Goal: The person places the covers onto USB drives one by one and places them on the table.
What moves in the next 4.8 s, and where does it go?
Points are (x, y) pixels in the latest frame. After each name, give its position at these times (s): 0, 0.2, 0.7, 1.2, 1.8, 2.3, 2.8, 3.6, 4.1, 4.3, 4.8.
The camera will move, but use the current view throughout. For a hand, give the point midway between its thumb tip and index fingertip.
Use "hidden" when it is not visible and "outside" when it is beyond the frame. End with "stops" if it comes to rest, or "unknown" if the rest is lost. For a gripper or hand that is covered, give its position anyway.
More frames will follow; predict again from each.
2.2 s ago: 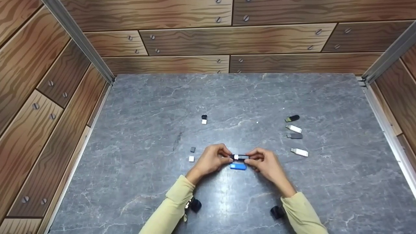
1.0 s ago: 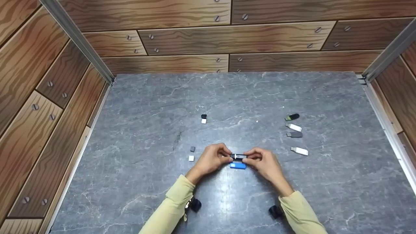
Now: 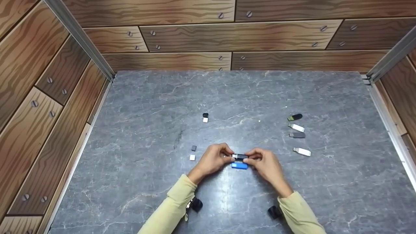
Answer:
right hand: (249, 160) (249, 160) (250, 159) (250, 159) (250, 159) (250, 159) (253, 157) (268, 150) (278, 146) (281, 145) (287, 143)

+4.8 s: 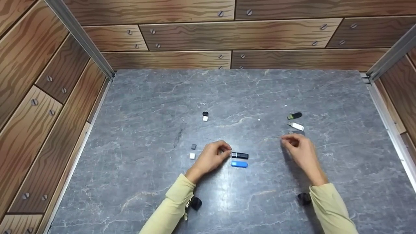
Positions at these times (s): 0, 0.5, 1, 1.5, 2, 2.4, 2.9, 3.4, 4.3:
right hand: (286, 142) (292, 139) (298, 139) (299, 138) (301, 137) (302, 138) (304, 139) (301, 140) (300, 138)

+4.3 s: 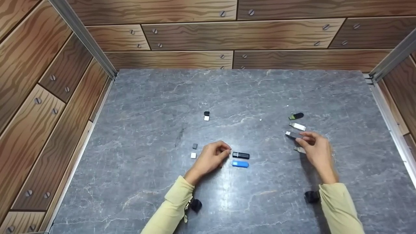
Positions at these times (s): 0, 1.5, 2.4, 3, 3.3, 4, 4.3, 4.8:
gray USB drive: (294, 135) (288, 138) (287, 138) (287, 138) stops
left hand: (236, 154) (221, 143) (202, 143) (199, 148) (200, 149) (201, 149) (202, 148) (203, 146)
right hand: (301, 139) (296, 140) (297, 140) (296, 140) (296, 140) stops

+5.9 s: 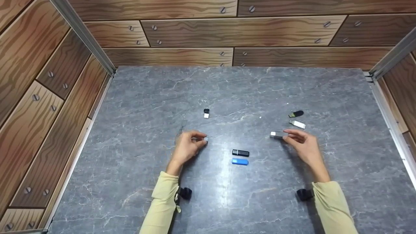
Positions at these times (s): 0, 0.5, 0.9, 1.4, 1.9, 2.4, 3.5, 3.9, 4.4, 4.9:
gray USB drive: (279, 134) (274, 135) (269, 136) (263, 140) (260, 141) (256, 141) (246, 143) stops
gray USB cap: (205, 139) (213, 141) (216, 143) (221, 141) (225, 142) (228, 141) (236, 142) stops
left hand: (213, 142) (220, 143) (223, 146) (226, 144) (231, 146) (233, 145) (240, 146) stops
right hand: (288, 136) (284, 137) (279, 139) (273, 143) (271, 144) (267, 144) (257, 146) (257, 147) stops

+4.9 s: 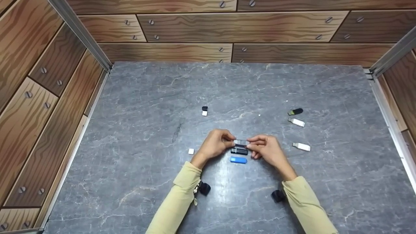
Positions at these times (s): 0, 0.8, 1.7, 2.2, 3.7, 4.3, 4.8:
left hand: (241, 145) (241, 144) (240, 144) (239, 143) (205, 142) (197, 153) (197, 153)
right hand: (252, 146) (251, 146) (251, 146) (251, 145) (269, 140) (275, 139) (292, 137)

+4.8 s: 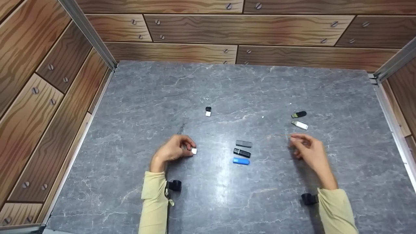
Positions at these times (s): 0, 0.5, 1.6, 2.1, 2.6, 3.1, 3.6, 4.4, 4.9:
white USB drive: (306, 150) (306, 150) (305, 149) (305, 148) (299, 150) (293, 149) (290, 151) (273, 154) (266, 154)
white USB cap: (194, 151) (194, 151) (195, 149) (195, 147) (197, 145) (203, 144) (209, 145) (220, 148) (224, 149)
left hand: (199, 153) (200, 155) (202, 152) (202, 151) (204, 149) (209, 148) (215, 149) (226, 152) (230, 153)
right hand: (295, 140) (306, 145) (310, 153) (310, 153) (305, 153) (298, 153) (295, 155) (280, 158) (273, 158)

